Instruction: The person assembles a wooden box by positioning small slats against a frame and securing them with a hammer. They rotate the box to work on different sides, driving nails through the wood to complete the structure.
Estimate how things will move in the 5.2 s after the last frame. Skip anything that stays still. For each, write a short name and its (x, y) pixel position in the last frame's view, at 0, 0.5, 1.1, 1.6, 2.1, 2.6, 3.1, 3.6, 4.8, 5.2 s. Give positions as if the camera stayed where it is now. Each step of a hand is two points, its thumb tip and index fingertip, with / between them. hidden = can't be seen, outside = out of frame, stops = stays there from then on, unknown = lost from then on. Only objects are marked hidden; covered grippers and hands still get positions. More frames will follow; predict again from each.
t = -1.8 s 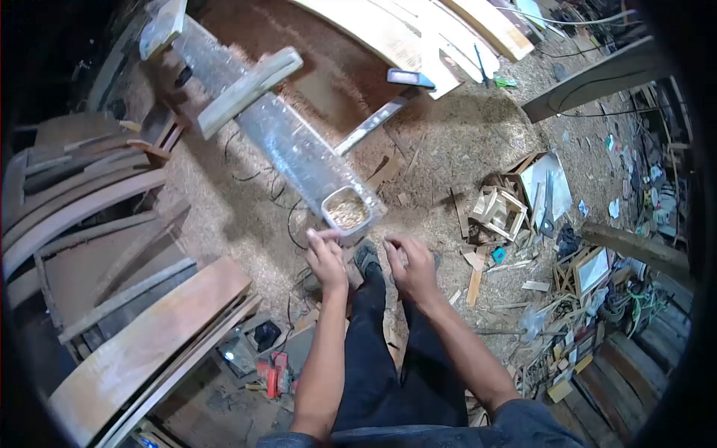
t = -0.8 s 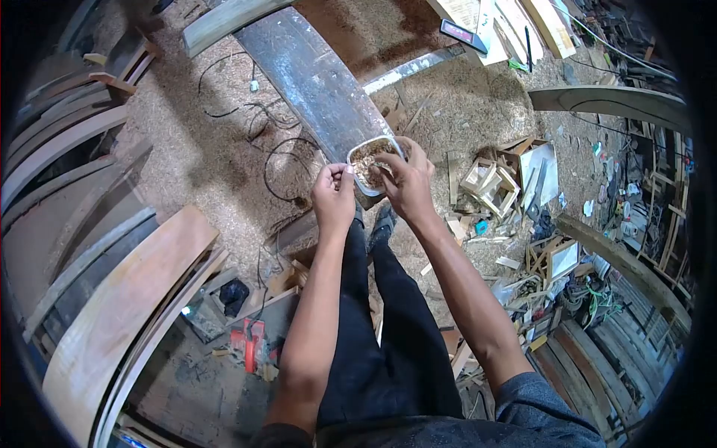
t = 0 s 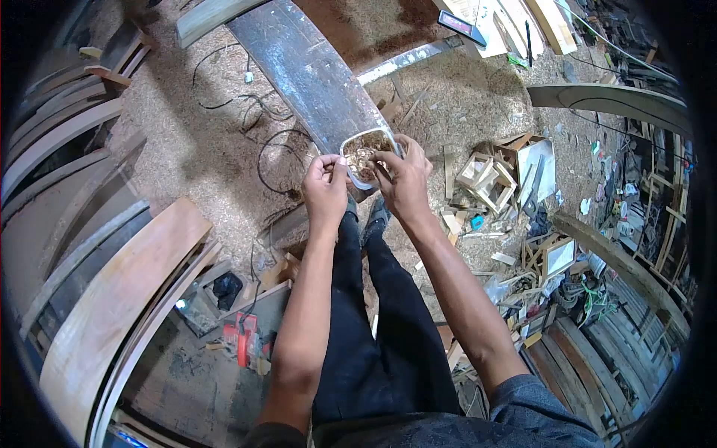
small nails: hidden (368, 160) (362, 161) (384, 163) (620, 334) hidden hidden hidden hidden (638, 388)
left hand: (341, 159)/(340, 158) (358, 167)/(358, 155) (356, 168)/(357, 156) (377, 170)/(374, 164) (607, 332)/(606, 324) unknown
right hand: (373, 169)/(376, 159) (374, 170)/(376, 157) (372, 172)/(372, 159) (394, 173)/(398, 164) (616, 361)/(627, 337) unknown

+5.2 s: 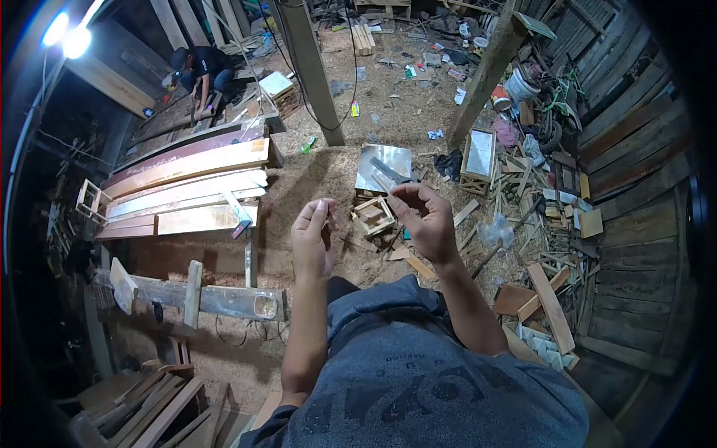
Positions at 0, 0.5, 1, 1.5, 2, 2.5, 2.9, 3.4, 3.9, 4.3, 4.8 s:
small nails: (389, 195) (392, 212) hidden hidden hidden hidden hidden hidden (372, 212) hidden hidden
left hand: (320, 203)/(330, 202) (319, 199)/(326, 201) (329, 214)/(329, 213) (343, 219)/(345, 216) (356, 224)/(356, 219) (354, 220)/(360, 224) (352, 209)/(357, 213) (349, 210)/(348, 205) (370, 213)/(370, 211) (386, 195)/(386, 193) (391, 191)/(390, 189)
right hand: (394, 200)/(392, 195) (392, 213)/(398, 215) (375, 210)/(378, 210) (369, 209)/(370, 208) (383, 207)/(385, 206) (386, 214)/(388, 214) (383, 218)/(385, 219) (369, 214)/(370, 212) (373, 212)/(375, 211) (397, 193)/(399, 193) (398, 190)/(398, 190)

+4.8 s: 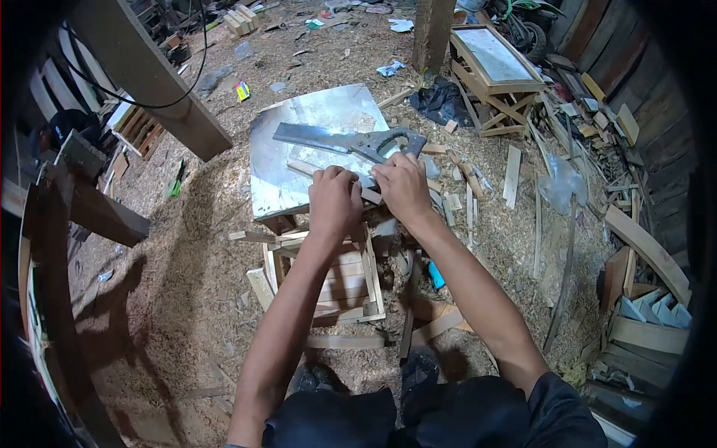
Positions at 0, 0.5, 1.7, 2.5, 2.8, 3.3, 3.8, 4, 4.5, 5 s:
small wooden box frame: (325, 278) (325, 278) (317, 284) (311, 279) (311, 280) (312, 279) (295, 291) (302, 285) stops
wooden-handled hammer: (409, 300) (412, 300) (276, 277) (267, 270) (268, 257) (273, 272) (297, 282) (306, 329) (314, 341) (309, 346)
left hand: (357, 184)/(353, 179) (381, 254)/(382, 244) (287, 303)/(280, 299) (283, 303)/(279, 299) (285, 302)/(280, 299) (284, 300)/(281, 302) (234, 295)/(264, 274) (268, 283)/(284, 298) (262, 283)/(283, 301) (263, 280)/(286, 297)
right hand: (376, 173)/(377, 172) (413, 273)/(428, 269) (317, 291)/(317, 271) (309, 282)/(301, 264) (307, 275)/(305, 257) (313, 282)/(306, 271) (323, 313)/(326, 298) (332, 346)/(328, 325) (358, 352)/(340, 333) (352, 356)/(336, 336)

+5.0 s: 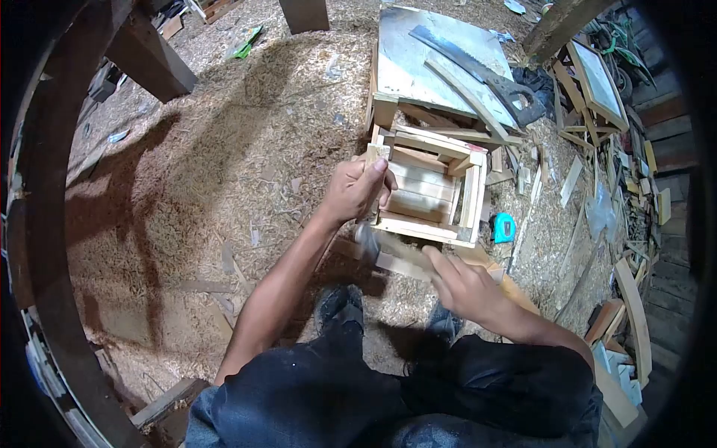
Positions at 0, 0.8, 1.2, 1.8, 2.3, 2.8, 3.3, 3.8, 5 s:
small wooden box frame: (426, 186) (420, 184) (424, 184) (428, 184) (428, 182) (432, 182) (431, 182) (423, 187) (435, 206)
wooden-handled hammer: (401, 253) (410, 277) (409, 257) (425, 271) (496, 181) (498, 123) (473, 93) (508, 156) (454, 133)
thin wooden slat: (467, 97) (467, 97) (467, 97) (467, 97) (467, 97) (467, 97) (459, 91) (480, 132) (439, 137)
left hand: (382, 158)/(393, 188) (364, 148)/(390, 184) (365, 144)/(391, 180) (364, 147)/(394, 181) (368, 138)/(389, 151) (333, 133)/(357, 133) (383, 162)/(390, 165) (345, 165)/(372, 162) (386, 146)/(403, 165)
right hand: (434, 278)/(430, 250) (432, 291)/(430, 265) (439, 291)/(433, 261) (444, 293)/(443, 267) (484, 197)/(480, 202) (501, 161)/(506, 146) (486, 125)/(488, 111) (492, 175)/(489, 162) (481, 163)/(475, 137)

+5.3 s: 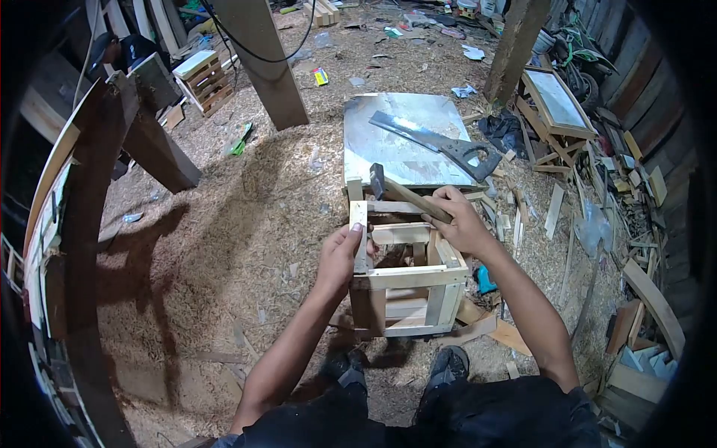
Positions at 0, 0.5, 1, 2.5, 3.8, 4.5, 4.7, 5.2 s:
small wooden box frame: (406, 272) (409, 283) (404, 290) (401, 291) (425, 286) (428, 263) stops
wooden-handled hammer: (410, 197) (433, 224) (423, 240) (486, 293) (496, 235) (494, 221) (503, 179) (402, 171)
thin wooden slat: (398, 207) (390, 215) (378, 223) (415, 235) (430, 207) (435, 192) (433, 198) (416, 189)
left hand: (357, 224)/(370, 238) (371, 252)/(382, 257) (363, 253)/(365, 231) (352, 249)/(356, 236) (384, 205)/(397, 209) (391, 181)/(397, 186) stops
right hand: (428, 221)/(423, 200) (444, 244)/(441, 221) (451, 257)/(434, 231) (466, 312)/(460, 280) (488, 250)/(473, 246) (485, 231)/(477, 228) (493, 203)/(491, 196) (422, 201)/(426, 182)

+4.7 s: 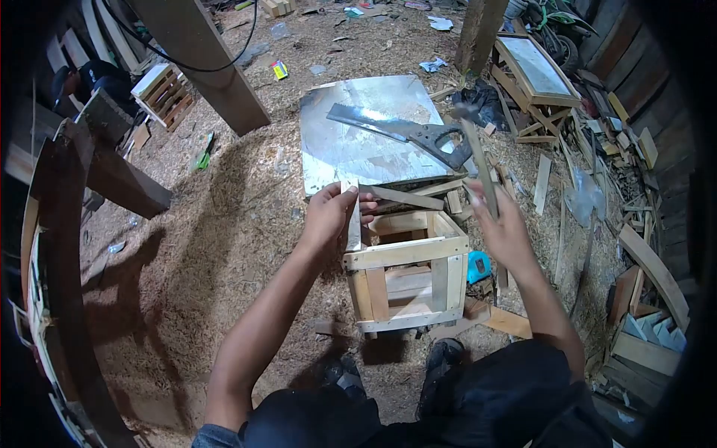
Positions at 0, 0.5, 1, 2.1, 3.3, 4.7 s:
wooden-handled hammer: (482, 170) (366, 170) (359, 170) (349, 179) (354, 171) (361, 167)
thin wooden slat: (403, 198) (383, 191) (373, 193) hidden hidden hidden
left hand: (354, 189)/(360, 189) (352, 187)/(361, 188) (347, 195)/(344, 193) (344, 200)/(340, 198) (346, 194)/(341, 190) (343, 193)/(336, 187)
right hand: (471, 200)/(469, 190) (393, 200)/(394, 179) (393, 189)/(392, 170) (384, 193)/(380, 175) (384, 187)/(378, 171) (390, 183)/(388, 163)

